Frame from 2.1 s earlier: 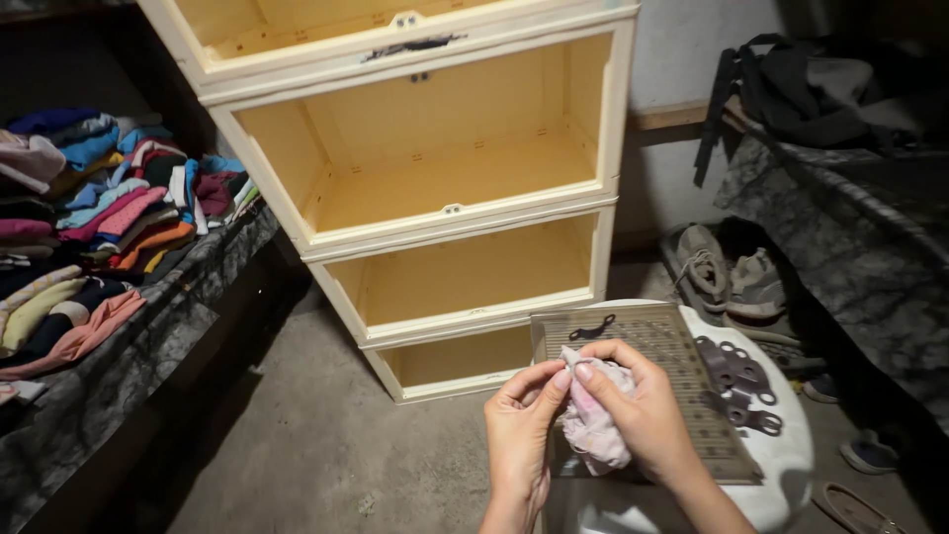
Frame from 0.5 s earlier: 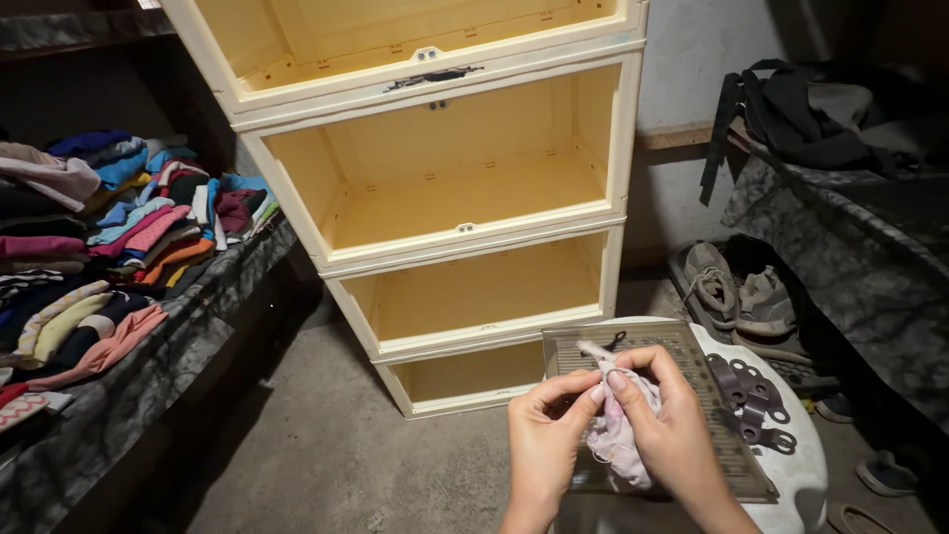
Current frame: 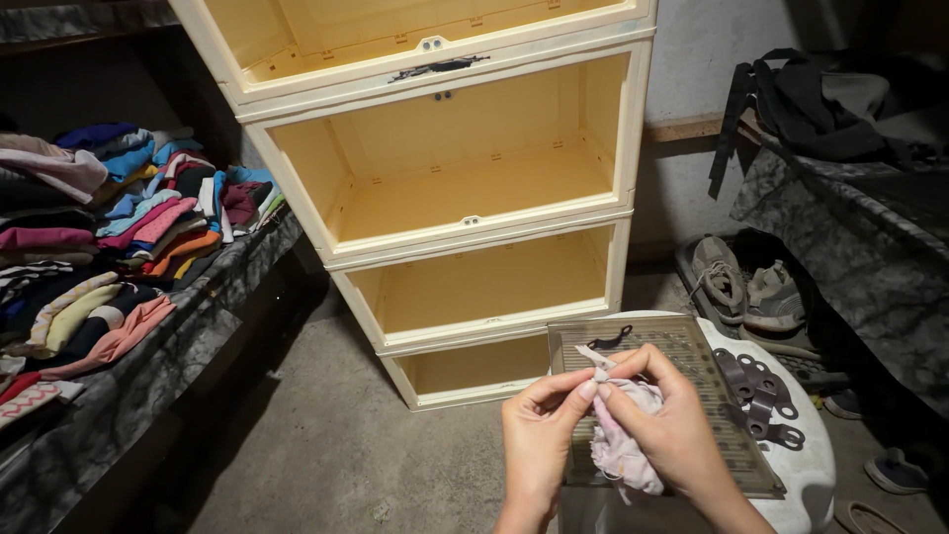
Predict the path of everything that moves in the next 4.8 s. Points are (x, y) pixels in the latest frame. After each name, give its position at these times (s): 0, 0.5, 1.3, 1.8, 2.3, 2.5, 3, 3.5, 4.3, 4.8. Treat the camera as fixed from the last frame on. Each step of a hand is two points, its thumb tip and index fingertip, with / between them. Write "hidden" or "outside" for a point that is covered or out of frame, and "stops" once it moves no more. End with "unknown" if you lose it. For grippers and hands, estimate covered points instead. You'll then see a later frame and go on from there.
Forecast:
pale pink cloth rag: (624, 432) (616, 433) (633, 425) (626, 439) (616, 436) (611, 429) (588, 430) (600, 432) (613, 432) (600, 438)
small metal fastener: (599, 375) (592, 383) (596, 375) (583, 376) (577, 375) (586, 370) (572, 376) stops
left hand: (590, 387)/(591, 375) (582, 390)/(585, 377) (592, 385)/(591, 372) (576, 387)/(578, 375) (569, 385)/(571, 373) (577, 386)/(576, 372) (562, 385)/(565, 375) stops
right hand: (603, 392)/(614, 385) (596, 398)/(608, 390) (621, 368)/(610, 362) (610, 374)/(606, 372) (600, 381)/(597, 375) (599, 374)/(601, 369) (579, 390)/(580, 383) (591, 385)/(592, 373) (603, 376)/(598, 366) (589, 389)/(593, 382)

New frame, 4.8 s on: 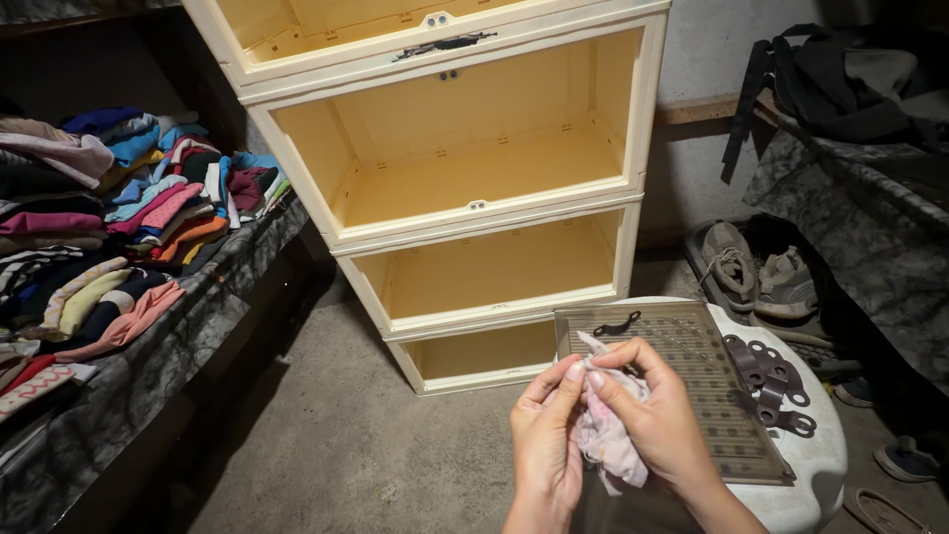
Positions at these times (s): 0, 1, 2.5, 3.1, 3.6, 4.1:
pale pink cloth rag: (608, 424) (630, 414) (625, 416) (636, 407) (685, 387) (686, 389)
left hand: (576, 373)/(577, 361) (586, 370)/(589, 354) (589, 375)/(595, 369) (503, 364)/(528, 369) (330, 473)/(326, 471) (418, 485)/(419, 475)
right hand: (597, 375)/(601, 368) (625, 360)/(621, 349) (611, 361)/(608, 356) (620, 356)/(617, 350) (682, 327)/(675, 322) (682, 329)/(660, 321)

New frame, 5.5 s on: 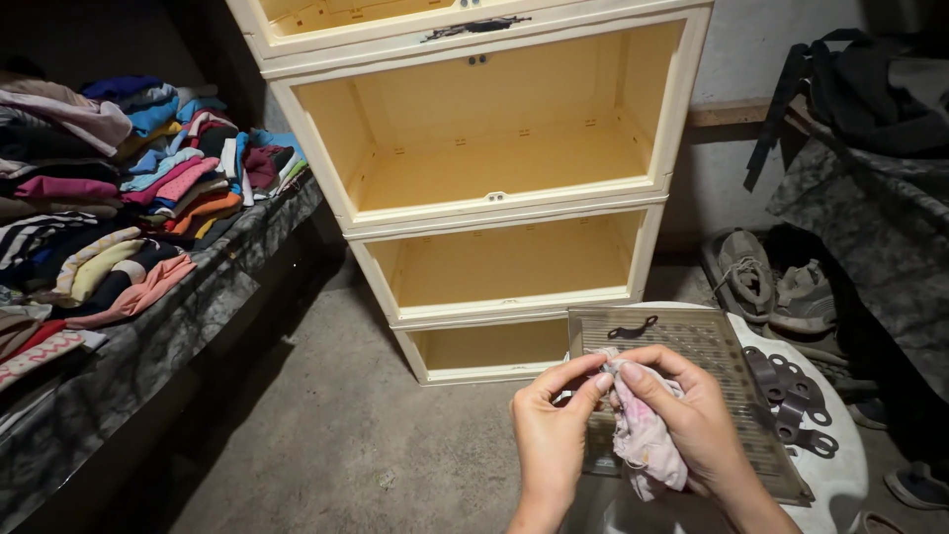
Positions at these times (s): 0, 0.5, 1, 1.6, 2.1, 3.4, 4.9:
pale pink cloth rag: (645, 430) (641, 432) (611, 425) (638, 438) (641, 445) (640, 436) (678, 419)
small metal fastener: (609, 366) (612, 368) (598, 369) (607, 375) (614, 377) (615, 375) (587, 376)
left hand: (604, 378)/(604, 360) (608, 380)/(606, 364) (591, 376)/(593, 364) (602, 383)/(601, 365) (609, 390)/(608, 374) (611, 386)/(611, 379) (584, 382)/(582, 372)
right hand: (629, 371)/(615, 365) (628, 375)/(625, 371) (614, 393)/(611, 376) (618, 383)/(616, 373) (626, 380)/(623, 379) (627, 377)/(627, 374) (673, 361)/(671, 354)

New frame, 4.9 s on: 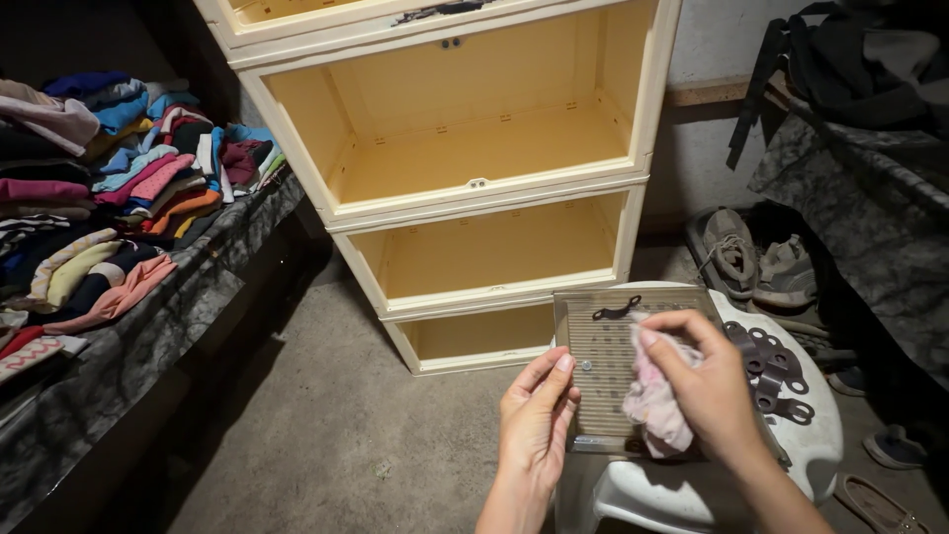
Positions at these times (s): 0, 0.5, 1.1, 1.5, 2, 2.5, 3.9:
pale pink cloth rag: (657, 393) (680, 396) (673, 402) (661, 411) (656, 412) (622, 400) (615, 404)
small metal fastener: (586, 365) (586, 365) (607, 349) (617, 345) (608, 343) (593, 350) (585, 346)
left hand: (565, 362)/(563, 352) (573, 354)/(569, 351) (606, 354)/(603, 353) (606, 347)/(610, 344) (602, 349)/(608, 343) (597, 356)/(598, 354) (578, 356)/(587, 354)
right hand: (650, 337)/(648, 330) (662, 338)/(659, 336) (647, 346)/(637, 343) (634, 344)/(624, 347) (630, 341)/(617, 352) (605, 351)/(602, 344) (603, 355)/(599, 344)

